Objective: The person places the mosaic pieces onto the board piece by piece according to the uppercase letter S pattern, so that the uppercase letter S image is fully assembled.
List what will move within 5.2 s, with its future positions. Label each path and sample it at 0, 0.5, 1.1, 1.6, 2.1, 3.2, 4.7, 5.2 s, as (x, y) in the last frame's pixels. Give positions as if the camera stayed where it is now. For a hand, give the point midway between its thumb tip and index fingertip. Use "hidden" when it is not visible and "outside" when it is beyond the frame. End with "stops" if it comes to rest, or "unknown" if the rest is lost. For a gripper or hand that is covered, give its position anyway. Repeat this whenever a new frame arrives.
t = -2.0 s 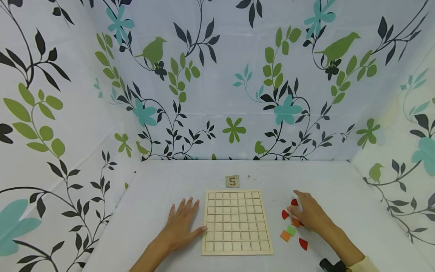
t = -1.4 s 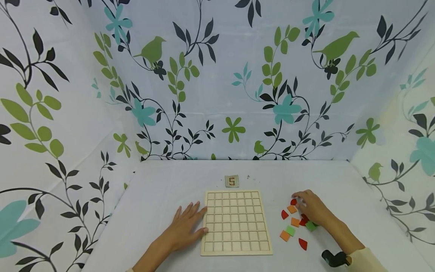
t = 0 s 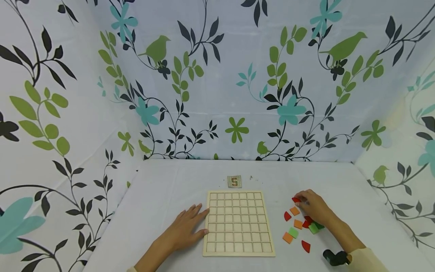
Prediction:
red quarter-circle mosaic piece: (296, 199) (292, 194) (272, 194) (250, 200) (244, 202) stops
orange square mosaic piece: (294, 211) (294, 211) (294, 211) (294, 211) (294, 211) hidden (292, 204) (284, 197)
right hand: (291, 201) (286, 196) (268, 195) (246, 203) (240, 204) (271, 199) (286, 205) (278, 197)

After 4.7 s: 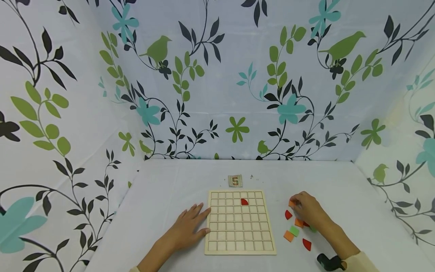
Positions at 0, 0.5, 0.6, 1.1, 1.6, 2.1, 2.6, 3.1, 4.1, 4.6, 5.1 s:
orange square mosaic piece: (292, 203) (285, 196) (281, 195) (265, 190) (242, 195) (237, 201) stops
red quarter-circle mosaic piece: (288, 215) (288, 215) (288, 215) (288, 215) (288, 215) (288, 215) (288, 215) (288, 214) (286, 212) (285, 210) (281, 201)
right hand: (286, 204) (279, 196) (276, 195) (260, 190) (237, 195) (232, 201) (232, 203) (251, 197) (280, 213) (281, 211) (276, 201)

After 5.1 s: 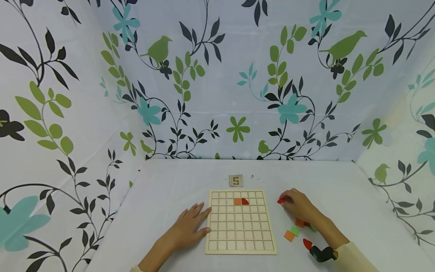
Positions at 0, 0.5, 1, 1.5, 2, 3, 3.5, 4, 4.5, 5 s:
red quarter-circle mosaic piece: (281, 200) (266, 190) (239, 195) (229, 200) stops
right hand: (276, 201) (261, 190) (235, 195) (224, 200) (225, 201) (225, 202) (224, 202) (225, 202) (262, 201) (303, 224)

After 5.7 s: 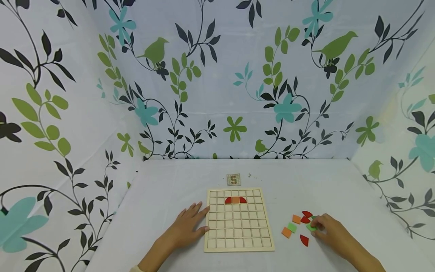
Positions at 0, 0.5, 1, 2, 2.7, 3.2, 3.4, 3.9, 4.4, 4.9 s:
light green square mosaic piece: (311, 227) (308, 225) (309, 224) (269, 200) (230, 204) (229, 207) stops
right hand: (306, 229) (302, 225) (302, 224) (263, 201) (225, 204) (223, 209) (223, 209) (223, 209) (227, 209) (252, 204)

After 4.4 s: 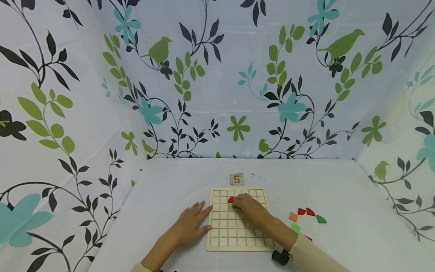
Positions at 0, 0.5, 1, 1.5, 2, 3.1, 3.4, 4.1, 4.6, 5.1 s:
red quarter-circle mosaic piece: (310, 212) (310, 212) (310, 212) (310, 212) (309, 211) (308, 204) (302, 200) (295, 198) (289, 201) (275, 200)
right hand: (230, 209) (255, 204) (294, 208) (304, 212) (303, 211) (300, 206) (294, 202) (284, 201) (283, 202) (269, 202)

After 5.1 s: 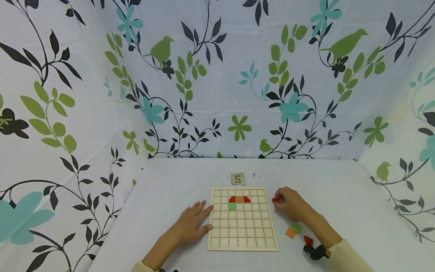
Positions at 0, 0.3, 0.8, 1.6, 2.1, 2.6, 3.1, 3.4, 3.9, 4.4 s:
red quarter-circle mosaic piece: (276, 200) (255, 201) (231, 213) stops
orange square mosaic piece: (294, 219) (294, 219) (294, 219) (294, 219) (294, 219) (293, 217) (292, 215) (288, 211) (282, 202) (260, 200)
right hand: (270, 202) (249, 202) (227, 215) (228, 214) (238, 211) (279, 207) (286, 215) (282, 211) (278, 202) (255, 199)

